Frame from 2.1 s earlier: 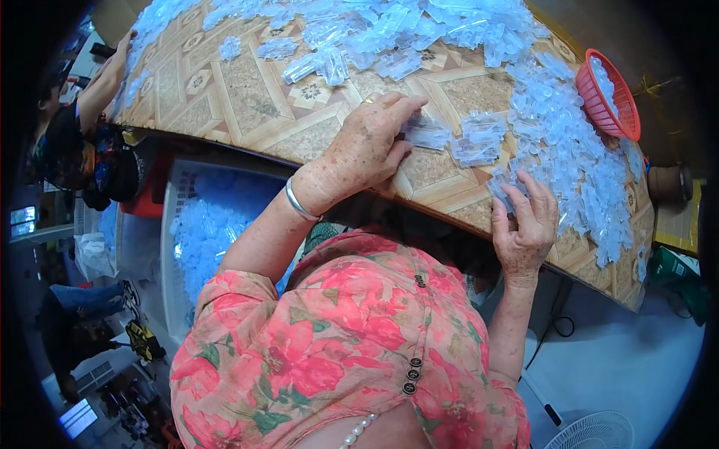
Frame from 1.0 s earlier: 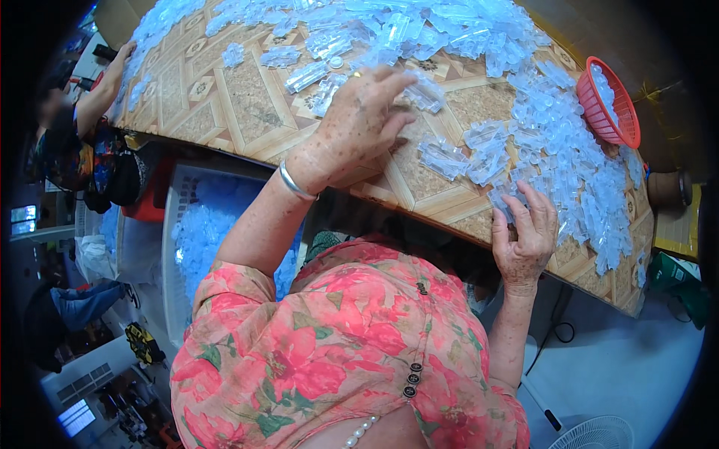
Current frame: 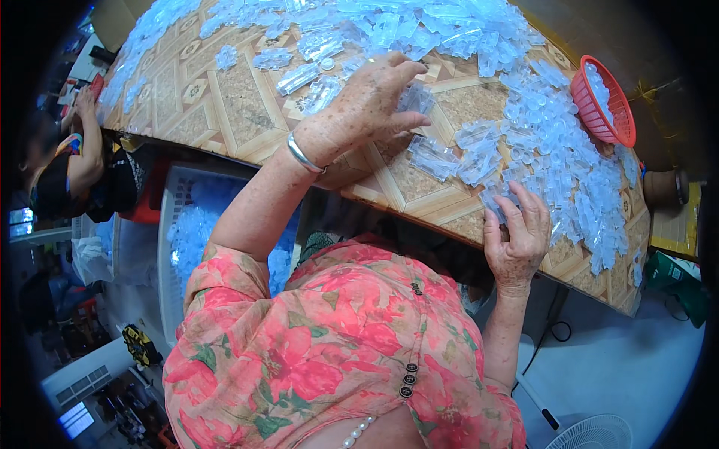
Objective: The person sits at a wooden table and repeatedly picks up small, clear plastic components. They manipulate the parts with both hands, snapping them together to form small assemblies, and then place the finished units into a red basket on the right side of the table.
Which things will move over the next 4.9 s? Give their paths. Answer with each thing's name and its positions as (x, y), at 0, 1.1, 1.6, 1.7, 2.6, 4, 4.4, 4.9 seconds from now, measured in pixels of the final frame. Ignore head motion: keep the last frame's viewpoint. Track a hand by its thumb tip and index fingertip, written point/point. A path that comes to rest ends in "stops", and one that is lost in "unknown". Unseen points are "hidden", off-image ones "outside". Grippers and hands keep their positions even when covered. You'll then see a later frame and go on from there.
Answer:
clear plastic shell piece: (413, 102) (441, 135) (441, 135) (441, 135) hidden hidden hidden hidden
clear ribbed plastic piece: hidden hidden hidden hidden hidden (359, 126) (343, 136) (345, 135)
clear plastic shell piece: hidden hidden hidden hidden (493, 166) (398, 111) (394, 124) (396, 120)
left hand: (419, 114)/(424, 71) (394, 66)/(392, 36) (373, 89)/(372, 73) (367, 87)/(367, 74) (486, 197)/(491, 140) (346, 143)/(351, 115) (320, 143)/(331, 106) (341, 156)/(334, 109)

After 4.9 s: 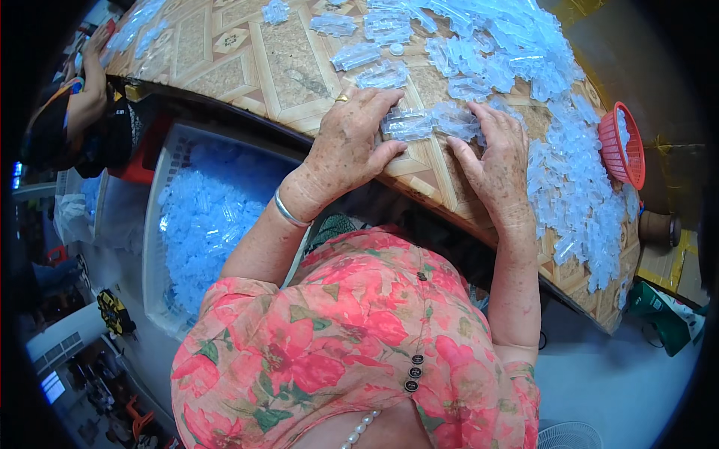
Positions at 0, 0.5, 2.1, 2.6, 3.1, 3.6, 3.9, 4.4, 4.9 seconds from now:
clear ribbed plastic piece: (407, 123) (402, 110) (468, 147) stops
clear plastic shell piece: (455, 120) (451, 129) (488, 194) (488, 194) (488, 194) (488, 194) hidden hidden hidden
clear plastic assembly with round hole: hidden hidden (494, 105) (516, 98) (514, 118) (558, 120) (570, 212) (565, 245) (560, 214)
left hand: (396, 143)/(402, 94) (386, 130)/(395, 90) (453, 119)/(453, 81) (458, 144)/(470, 100) (456, 118)/(468, 85) (488, 123)/(497, 100) (508, 201)/(520, 179) (511, 237)/(538, 218) (538, 189)/(541, 161)
right hand: (454, 141)/(474, 104) (458, 149)/(471, 112) (500, 124)/(509, 103) (522, 115)/(527, 94) (519, 135)/(523, 110) (557, 139)/(564, 119) (567, 227)/(582, 213) (555, 257)/(576, 252) (538, 218)/(573, 225)

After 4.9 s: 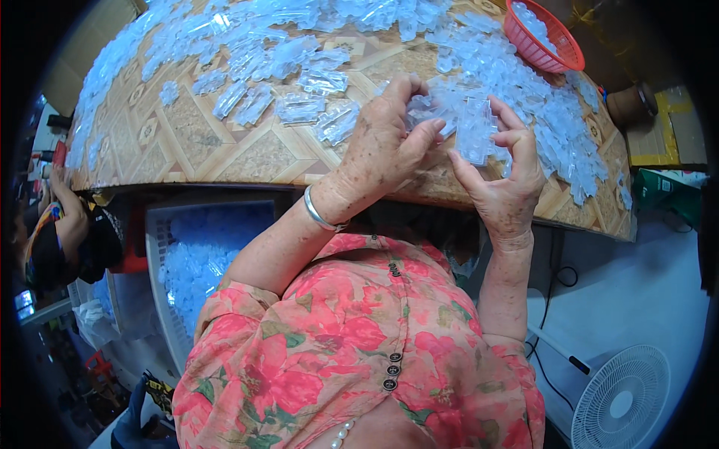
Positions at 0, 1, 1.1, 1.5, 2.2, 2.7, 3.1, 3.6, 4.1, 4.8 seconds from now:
clear plastic assembly with round hole: (476, 135) (450, 122) (452, 124) (455, 130) (457, 127) (440, 145) (420, 143) (409, 128) (423, 135) (438, 182)
left hand: (438, 123)/(430, 94) (433, 127)/(447, 86) (433, 130)/(449, 89) (439, 135)/(457, 92) (450, 154)/(458, 91) (432, 160)/(437, 124) (419, 160)/(417, 132) (412, 143)/(404, 113) (421, 149)/(417, 117) (440, 195)/(446, 165)
right hand: (456, 152)/(495, 139) (426, 155)/(471, 83) (425, 156)/(470, 86) (426, 159)/(473, 91) (426, 159)/(478, 94) (442, 161)/(458, 123) (434, 159)/(443, 132) (497, 95)/(502, 88) (441, 140)/(446, 117) (448, 188)/(457, 170)

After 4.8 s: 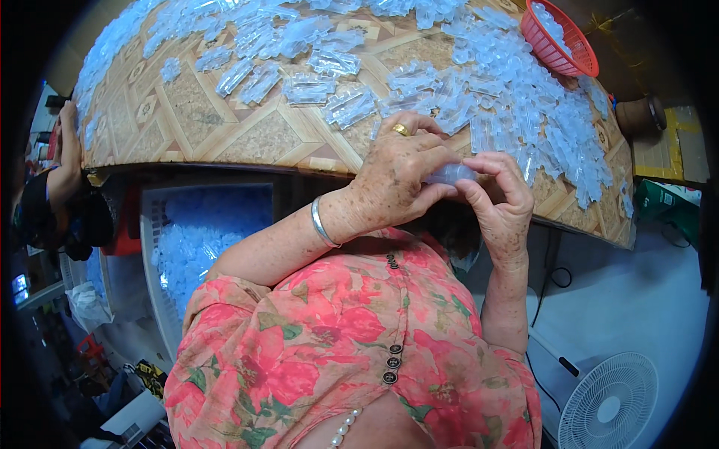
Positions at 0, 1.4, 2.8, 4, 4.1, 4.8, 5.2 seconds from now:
clear plastic assembly with round hole: (448, 174) (453, 170) (370, 183) hidden hidden hidden hidden
clear ribbed plastic piece: hidden hidden (384, 135) (424, 156) (424, 156) (386, 115) (417, 101)
left hand: (449, 188)/(457, 157) (456, 155)/(462, 152) (358, 179)/(375, 162) (388, 171)/(398, 147) (392, 168)/(403, 137) (392, 125)/(389, 109) (408, 100)/(416, 82)
right hand: (458, 181)/(468, 163) (463, 153)/(449, 155) (482, 154)/(467, 134) (436, 164)/(449, 134) (422, 172)/(444, 129) (457, 129)/(467, 106) (460, 143)/(461, 122)

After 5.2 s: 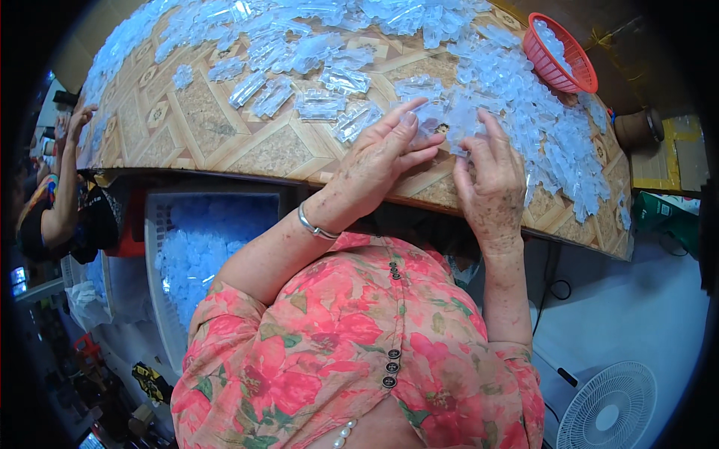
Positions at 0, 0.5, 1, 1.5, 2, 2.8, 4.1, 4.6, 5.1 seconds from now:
clear ribbed plastic piece: (425, 121) (434, 125) (431, 129) (440, 132) (442, 142) (432, 135) (421, 154) (413, 151) (413, 151)
clear plastic shell piece: (464, 126) (467, 141) (490, 149) (436, 186) (458, 173) (461, 166) (464, 161) (459, 154) (458, 148)
left hand: (416, 119)/(424, 101) (429, 125)/(447, 105) (411, 112)/(443, 102) (434, 137)/(445, 93) (430, 140)/(447, 126) (414, 132)/(432, 122) (403, 161)/(406, 142) (386, 88)/(386, 62) (381, 35)/(373, 27)
right hand: (463, 160)/(465, 141) (457, 167)/(474, 149) (515, 160)/(491, 146) (466, 170)/(442, 166) (488, 157)/(465, 156) (489, 155)/(470, 151) (453, 183)/(462, 170) (444, 179)/(456, 158) (444, 175)/(454, 162)

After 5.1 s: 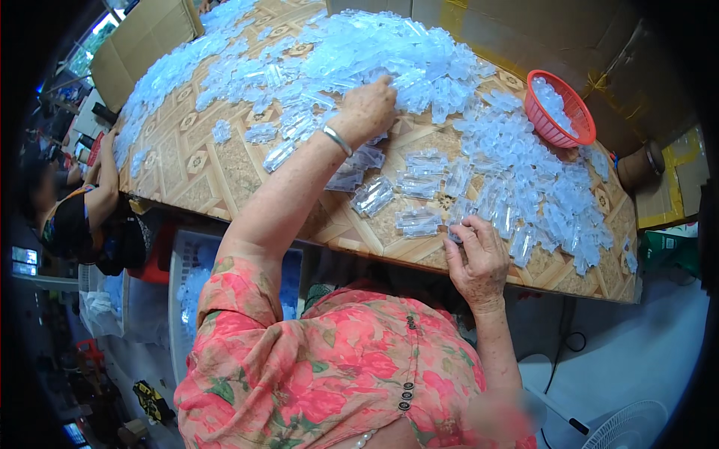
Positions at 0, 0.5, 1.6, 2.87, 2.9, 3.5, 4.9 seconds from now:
clear plastic shell piece: (461, 216) (460, 217) (462, 223) (472, 258) (474, 258) (505, 248) (457, 212)
left hand: (396, 109)/(389, 100) (384, 109)/(384, 97) (393, 157)/(409, 129) (448, 232)/(482, 214) (446, 226)/(474, 204) (403, 226)/(411, 195) (401, 155)/(413, 136)
right hand: (449, 241)/(457, 229) (450, 240)/(458, 230) (455, 240)/(473, 219) (507, 250)/(462, 236) (509, 253)/(466, 234) (535, 256)/(513, 220) (446, 227)/(460, 211)

